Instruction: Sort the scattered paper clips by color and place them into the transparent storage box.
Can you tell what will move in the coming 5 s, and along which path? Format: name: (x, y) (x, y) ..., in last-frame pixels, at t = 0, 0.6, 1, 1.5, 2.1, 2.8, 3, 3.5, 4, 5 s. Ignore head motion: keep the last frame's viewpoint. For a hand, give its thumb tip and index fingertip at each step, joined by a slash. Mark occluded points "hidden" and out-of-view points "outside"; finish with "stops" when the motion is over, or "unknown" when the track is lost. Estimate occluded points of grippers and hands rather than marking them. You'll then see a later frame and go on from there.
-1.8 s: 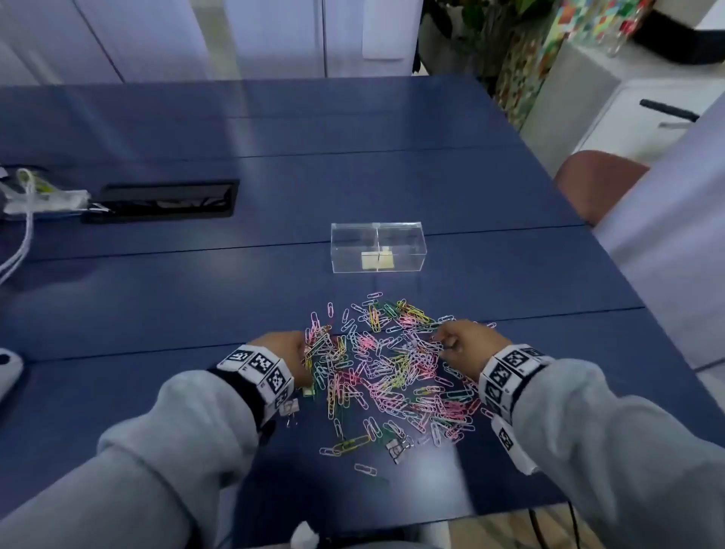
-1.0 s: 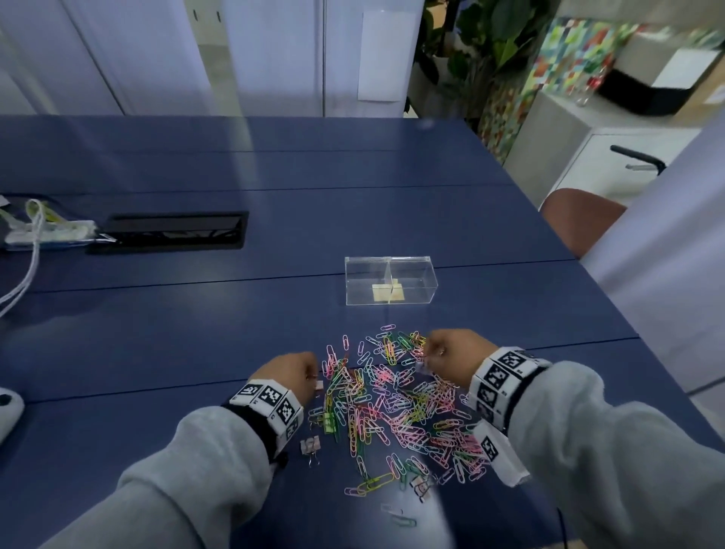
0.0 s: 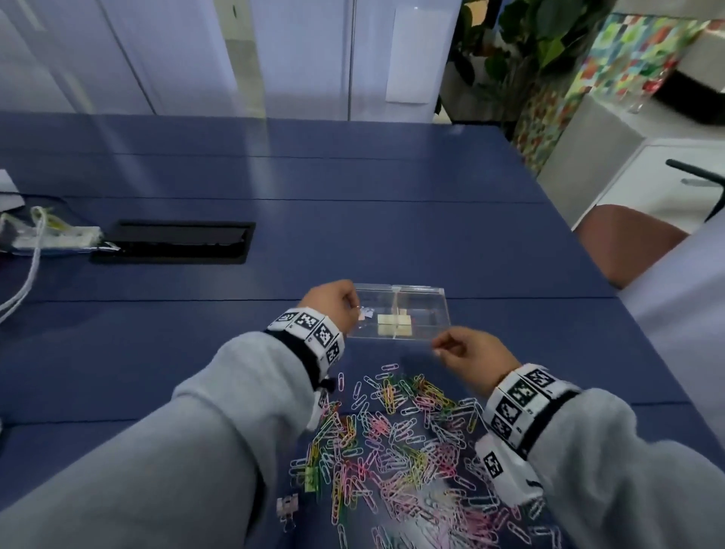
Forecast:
pink binder clip: (360, 316) (353, 330) stops
pink binder clip: (288, 506) (288, 506) (287, 507) (267, 500) (274, 444) (336, 318) (357, 312) (362, 332) (367, 355) (367, 355)
green binder clip: (310, 479) (310, 479) (310, 479) (302, 482) (377, 388) (374, 327) (382, 341) stops
left hand: (355, 308)/(355, 308) (333, 377)/(333, 364) (295, 535)/(286, 489) (270, 492)/(255, 493) (282, 426)/(265, 430) (336, 310)/(322, 312) (351, 305)/(346, 304) (360, 328)/(362, 323) (341, 333)/(358, 322) (350, 446)/(362, 410)
right hand: (436, 351)/(430, 348) (423, 419)/(414, 415) (341, 479)/(323, 458) (299, 494)/(288, 478) (377, 381)/(375, 374) (405, 329)/(384, 309) (441, 352)/(425, 344) (470, 422)/(456, 412) (446, 427)/(441, 391) (449, 441)/(441, 432)

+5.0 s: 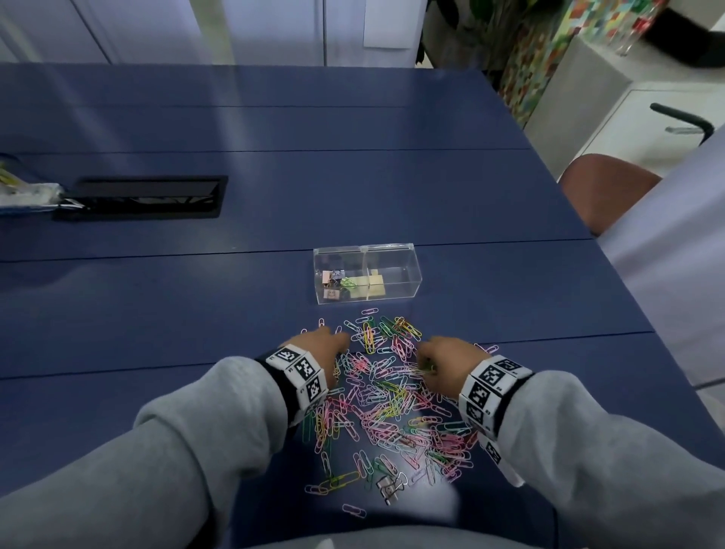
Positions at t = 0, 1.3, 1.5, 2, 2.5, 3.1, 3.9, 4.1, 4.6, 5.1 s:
bunch of green, yellow and white paper clips: (424, 364) (397, 274) (397, 274) (397, 274) (397, 274) (397, 274) hidden hidden hidden hidden
bunch of pink paper clips: hidden hidden hidden hidden hidden (428, 280) (396, 274) stops
bunch of pink and white paper clips: hidden hidden hidden hidden hidden (352, 349) (393, 257) (389, 266) hidden hidden
left hand: (331, 383)/(343, 351) (376, 264)/(372, 259) (383, 261)/(389, 260) (376, 290)/(380, 282) (361, 391)/(372, 370) (352, 353)/(353, 353) (388, 258)/(393, 255) (389, 267)/(389, 263) (367, 365)/(367, 306) (366, 353)/(373, 346)
right hand: (426, 373)/(419, 367) (429, 297)/(422, 292) (454, 353)/(446, 339) (447, 389)/(437, 349) (446, 394)/(426, 368) (425, 291)/(421, 282) (442, 297)/(436, 291) (441, 326)/(433, 314) (395, 362)/(385, 316) (416, 354)/(404, 351)

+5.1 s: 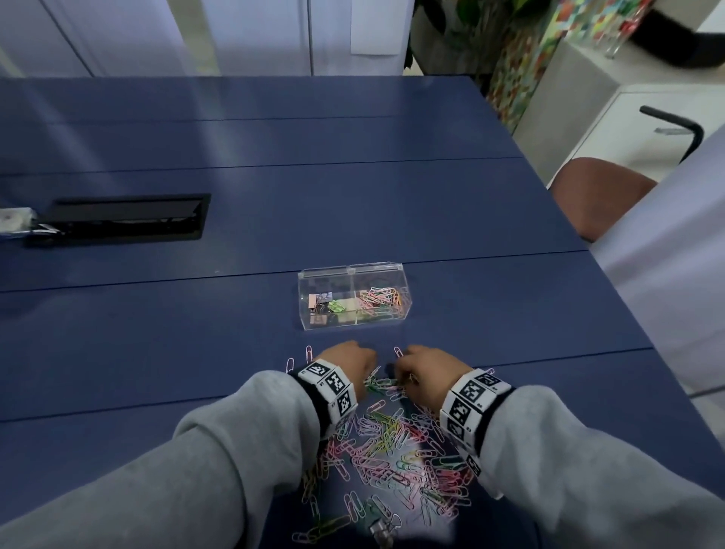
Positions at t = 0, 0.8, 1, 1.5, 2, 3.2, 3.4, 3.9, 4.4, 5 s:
bunch of mixed color paper clips: (402, 376) (385, 287) (381, 294) (381, 294) (381, 294) hidden hidden hidden hidden hidden
small bunch of paper clips: (373, 374) (340, 321) (366, 275) hidden hidden hidden hidden hidden hidden hidden
bunch of pale pink and white paper clips: hidden hidden hidden hidden hidden hidden hidden hidden (481, 431) (450, 381)
bunch of green and yellow paper clips: hidden hidden hidden hidden hidden hidden hidden hidden (304, 420) (319, 411)
left hand: (356, 383)/(363, 375) (346, 331)/(350, 327) (370, 278)/(376, 275) (355, 292)/(359, 286) (293, 376)/(280, 338) (325, 385)/(322, 342) (325, 432)/(302, 368) (310, 433)/(283, 366) (304, 440)/(312, 405) (309, 413)/(310, 413)
right hand: (408, 383)/(396, 379) (396, 288)/(379, 280) (419, 298)/(400, 287) (421, 305)/(391, 293) (476, 368)/(479, 344) (456, 371)/(461, 340) (454, 397)/(468, 367) (499, 422)/(517, 388) (477, 441)/(471, 419) (462, 398)/(461, 398)

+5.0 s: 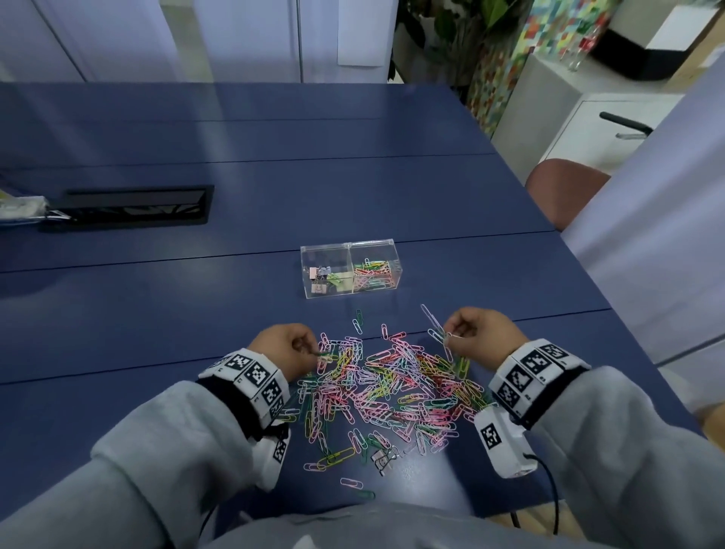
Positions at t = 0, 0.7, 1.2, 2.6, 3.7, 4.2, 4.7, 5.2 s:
pile of colored paper clips: (387, 391) (387, 391) (387, 391) (387, 391) (387, 391) (387, 391) (375, 398) (388, 396)
bunch of pale pink and white paper clips: (437, 328) (369, 246) hidden hidden hidden hidden hidden hidden
bunch of green and yellow paper clips: (325, 357) (300, 304) (364, 240) hidden hidden hidden hidden hidden
small bunch of paper clips: hidden hidden hidden (343, 360) (367, 238) hidden hidden hidden
bunch of mixed color paper clips: hidden hidden hidden (421, 346) (377, 262) hidden hidden hidden
bunch of pink paper clips: hidden hidden hidden hidden hidden hidden (385, 366) (387, 315)
left hand: (316, 361)/(318, 357) (285, 312)/(288, 306) (359, 242)/(365, 240) (336, 366)/(337, 361) (371, 242)/(371, 240) (342, 306)/(348, 291) (355, 392)/(353, 343) (341, 361)/(347, 360)
right hand: (448, 343)/(447, 340) (375, 251)/(374, 248) (414, 259)/(406, 255) (421, 346)/(414, 346) (408, 272)/(399, 269) (387, 331)/(381, 306) (387, 372)/(372, 356) (389, 322)/(385, 322)

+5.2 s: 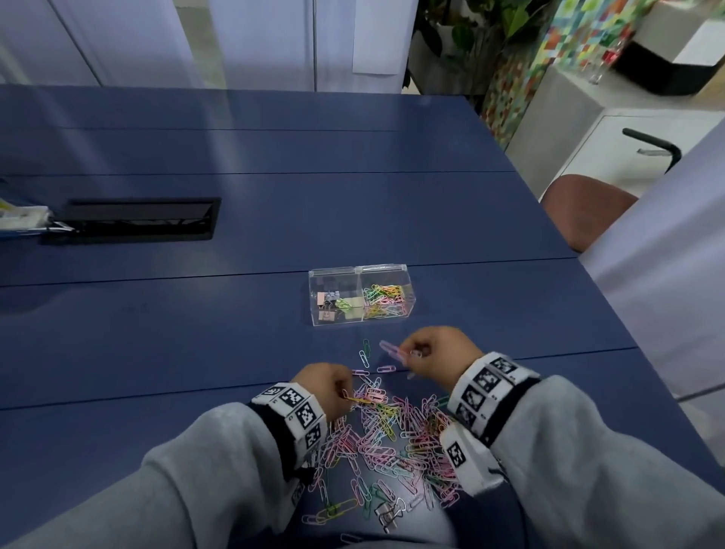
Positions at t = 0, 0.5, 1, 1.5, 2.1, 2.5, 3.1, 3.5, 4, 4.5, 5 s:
bunch of pink paper clips: (397, 352) (382, 284) hidden hidden hidden hidden hidden hidden hidden hidden hidden
bunch of pink and yellow paper clips: (359, 397) (330, 366) (380, 267) hidden hidden hidden hidden hidden hidden hidden hidden
bunch of pink and white paper clips: hidden hidden hidden hidden hidden (388, 406) (406, 373) (403, 265) hidden hidden hidden
bunch of pink and white paper clips: hidden hidden hidden hidden hidden (366, 406) (355, 398) (321, 357) (382, 278) (376, 293) hidden
left hand: (346, 399)/(352, 400) (333, 370)/(330, 368) (380, 268)/(383, 268) (343, 327)/(352, 315) (363, 424)/(357, 375) (363, 426)/(363, 389) (343, 401)/(347, 397) (317, 363)/(313, 361) (376, 280)/(379, 276) (380, 295)/(380, 287) (380, 366)/(385, 332)
right hand: (398, 360)/(394, 360) (391, 281)/(378, 278) (426, 310)/(421, 308) (392, 338)/(387, 315) (383, 394)/(363, 376) (384, 422)/(367, 384) (400, 377)/(397, 377) (395, 268)/(394, 267) (417, 300)/(413, 296) (436, 354)/(437, 333) (404, 352)/(389, 324)

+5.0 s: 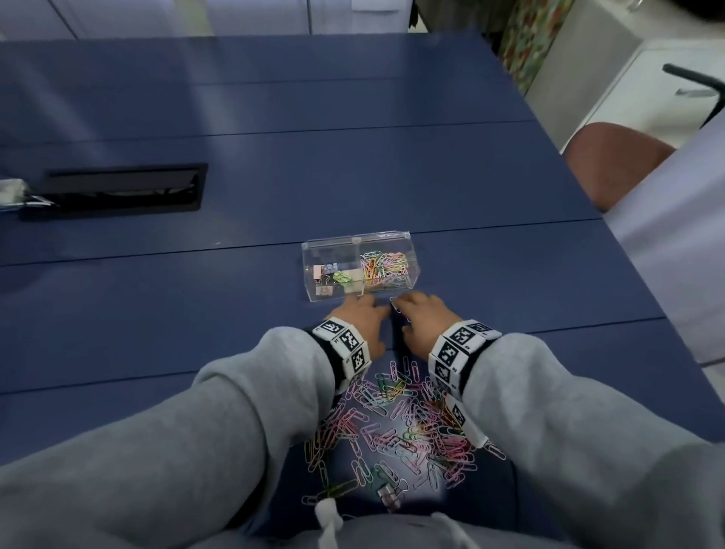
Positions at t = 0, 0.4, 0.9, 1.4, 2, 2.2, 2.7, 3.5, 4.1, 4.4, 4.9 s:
pile of colored paper clips: (397, 428) (389, 432) (391, 457) (392, 434) stops
bunch of pink paper clips: hidden hidden (392, 387) (405, 358) (381, 254) hidden hidden hidden hidden hidden hidden
small bunch of paper clips: hidden hidden (373, 395) (350, 378) (323, 284) (357, 245) hidden hidden hidden hidden hidden
pink paper clip: hidden hidden hidden hidden (384, 308) (384, 308) (384, 308) (391, 332) (384, 256) hidden hidden
few green and yellow paper clips: hidden hidden hidden hidden hidden hidden hidden hidden (302, 391) (323, 329) hidden
left hand: (382, 343)/(388, 306) (367, 397)/(375, 353) (361, 393)/(375, 377) (347, 384)/(347, 381) (324, 293)/(319, 289) (351, 249)/(350, 244) (375, 243)/(378, 229) (313, 431)/(317, 396) (304, 395)/(304, 393) (323, 310)/(318, 309) (360, 235)/(373, 239)
right hand: (408, 328)/(392, 297) (391, 393)/(381, 349) (394, 386)/(379, 378) (407, 363)/(402, 362) (388, 250)/(382, 249) (397, 252)/(384, 249) (411, 283)/(412, 283) (391, 337)/(392, 338) (396, 258)/(383, 256) (387, 350)/(381, 335) (409, 428)/(376, 397)

